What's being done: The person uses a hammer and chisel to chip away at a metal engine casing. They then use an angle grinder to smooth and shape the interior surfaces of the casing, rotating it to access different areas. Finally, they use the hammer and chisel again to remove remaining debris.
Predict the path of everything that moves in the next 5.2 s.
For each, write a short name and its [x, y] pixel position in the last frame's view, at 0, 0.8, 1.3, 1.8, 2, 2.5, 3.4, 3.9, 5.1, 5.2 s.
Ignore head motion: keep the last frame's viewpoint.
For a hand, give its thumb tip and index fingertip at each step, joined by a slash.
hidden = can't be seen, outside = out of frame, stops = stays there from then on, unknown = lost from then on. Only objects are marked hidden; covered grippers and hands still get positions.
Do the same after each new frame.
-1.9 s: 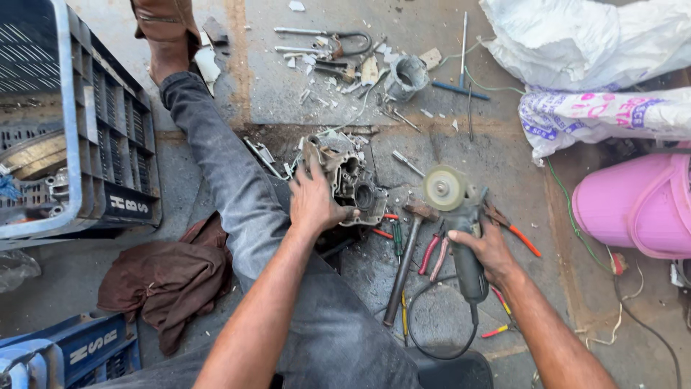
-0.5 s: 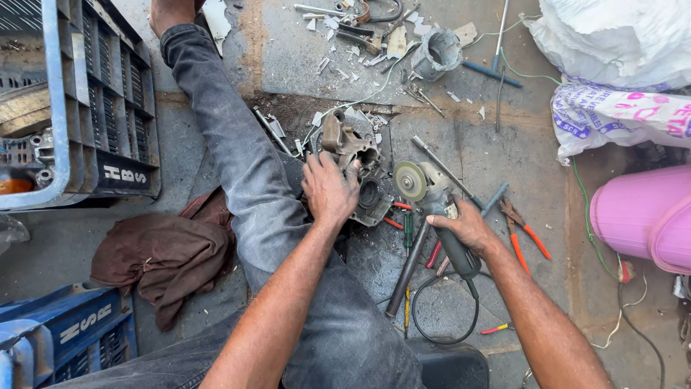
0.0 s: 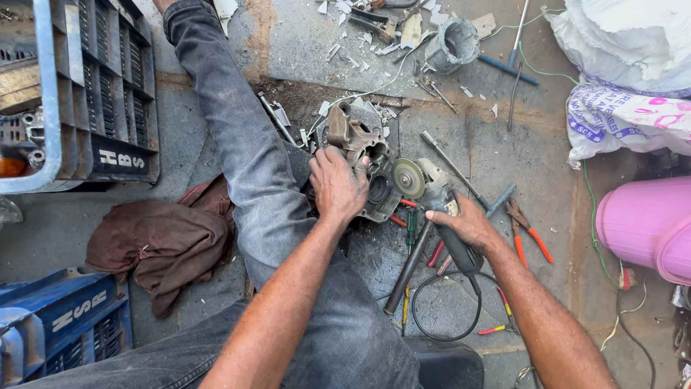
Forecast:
angle grinder: [442, 211] [448, 198] [447, 198] [448, 198] [449, 198] [451, 196] [451, 196] [451, 191] stops
right hand: [429, 216]/[441, 198] [434, 201]/[446, 183] [433, 203]/[447, 180] [433, 203]/[448, 179] [433, 203]/[449, 181] [434, 205]/[450, 183] [436, 204]/[450, 181] [437, 202]/[452, 178] stops

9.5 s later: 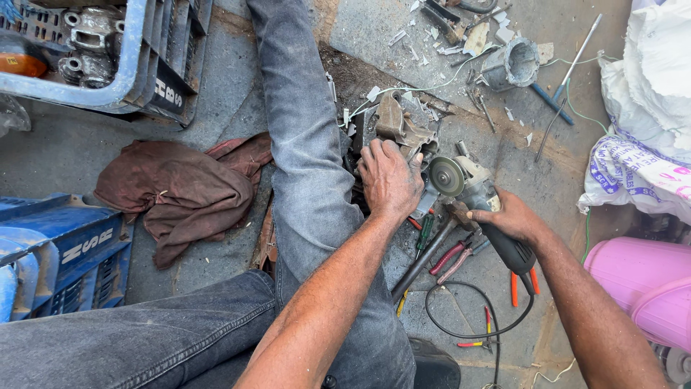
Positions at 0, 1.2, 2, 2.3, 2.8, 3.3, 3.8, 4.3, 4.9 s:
angle grinder: [484, 204] [482, 204] [481, 234] [478, 246] [475, 262] [462, 254] [461, 260] [466, 259] [457, 251]
left hand: [422, 159]/[393, 151] [421, 159]/[393, 152] [425, 161]/[392, 150] [420, 160]/[390, 151] [416, 161]/[389, 148] [419, 164]/[386, 141] [403, 154]/[378, 141] [383, 141]/[360, 139] [388, 140]/[362, 141]
right hand: [471, 215]/[483, 196] [470, 216]/[483, 196] [473, 241]/[478, 225] [473, 249]/[475, 238] [467, 262]/[461, 256] [454, 253]/[447, 251] [456, 260]/[452, 254] [460, 260]/[454, 256] [449, 250]/[444, 247]

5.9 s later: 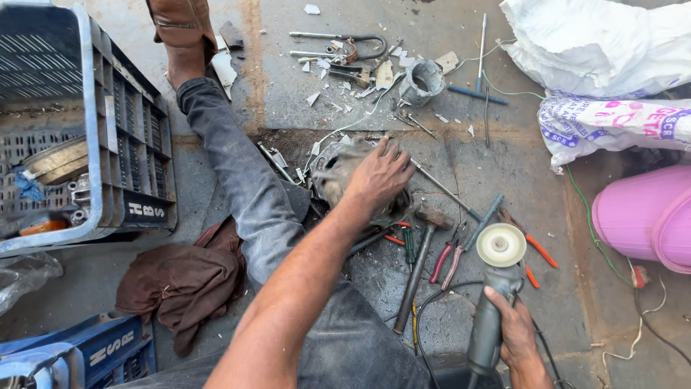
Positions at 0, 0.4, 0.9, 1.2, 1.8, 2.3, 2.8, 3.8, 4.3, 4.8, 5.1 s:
angle grinder: [497, 292] [475, 295] [453, 292] [457, 300] [457, 296] [466, 295] [478, 294] [470, 280] [459, 280] [447, 277] [445, 277]
metal engine casing: [365, 180] [369, 192] [367, 194] [371, 194] [386, 172] [397, 170] [407, 189] [406, 198] [400, 212] stops
left hand: [393, 177]/[405, 160] [349, 188]/[321, 167] [353, 191]/[319, 163] [358, 190]/[314, 155] [392, 163]/[335, 152] [373, 162]/[353, 161] [378, 214]/[378, 161] [406, 231]/[383, 171] [392, 257]/[377, 197] [379, 254]/[373, 197] [380, 255]/[372, 197]
right hand: [487, 289]/[486, 290] [468, 293]/[467, 293] [443, 296]/[444, 289] [446, 302]/[449, 295] [448, 298]/[450, 292] [458, 295]/[458, 287] [469, 297]/[467, 286] [461, 286]/[463, 271] [448, 285]/[461, 260] [435, 285]/[446, 271] [432, 284]/[446, 269]

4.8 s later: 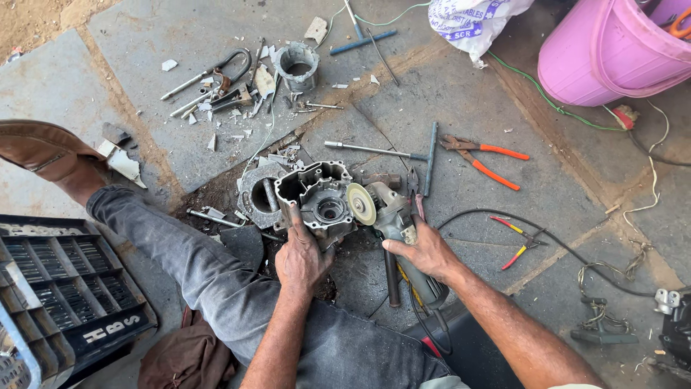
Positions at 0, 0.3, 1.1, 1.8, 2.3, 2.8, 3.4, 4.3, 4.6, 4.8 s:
angle grinder: [397, 232] [397, 232] [399, 237] [401, 238] [402, 238] [403, 238] [401, 236] [410, 239] [410, 233] [399, 236]
right hand: [386, 247]/[398, 225] [385, 248]/[398, 224] [387, 251]/[403, 225] [391, 254]/[407, 230] [391, 253]/[407, 231] [392, 254]/[408, 230] [389, 251]/[408, 226] [397, 255]/[410, 228] [395, 248]/[413, 223] [386, 252]/[404, 229]

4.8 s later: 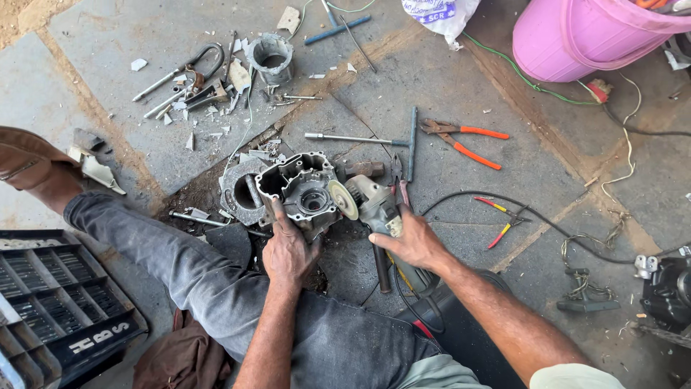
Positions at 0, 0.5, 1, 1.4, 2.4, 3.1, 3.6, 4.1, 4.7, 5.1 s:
angle grinder: [387, 224] [387, 221] [386, 223] [387, 227] [445, 229] [551, 199] [610, 188] [565, 202] [576, 195] [565, 196]
metal engine casing: [301, 193] [303, 193] [304, 195] [305, 196] [295, 182] [286, 176] [284, 178] [282, 181] [285, 181] [293, 176]
left hand: [316, 238]/[270, 199] [318, 237]/[270, 200] [318, 239]/[272, 200] [319, 237]/[274, 200] [305, 197]/[253, 167] [301, 197]/[248, 167] [297, 206]/[242, 171] [294, 210]/[239, 172] [294, 213]/[242, 171] [258, 202]/[262, 157]
right hand: [374, 240]/[392, 217] [373, 239]/[396, 210] [375, 240]/[394, 211] [376, 242]/[398, 211] [461, 219]/[444, 224] [533, 207]/[531, 199] [582, 196]/[597, 183] [546, 203]/[557, 206] [558, 196]/[575, 206] [539, 213]/[566, 212]

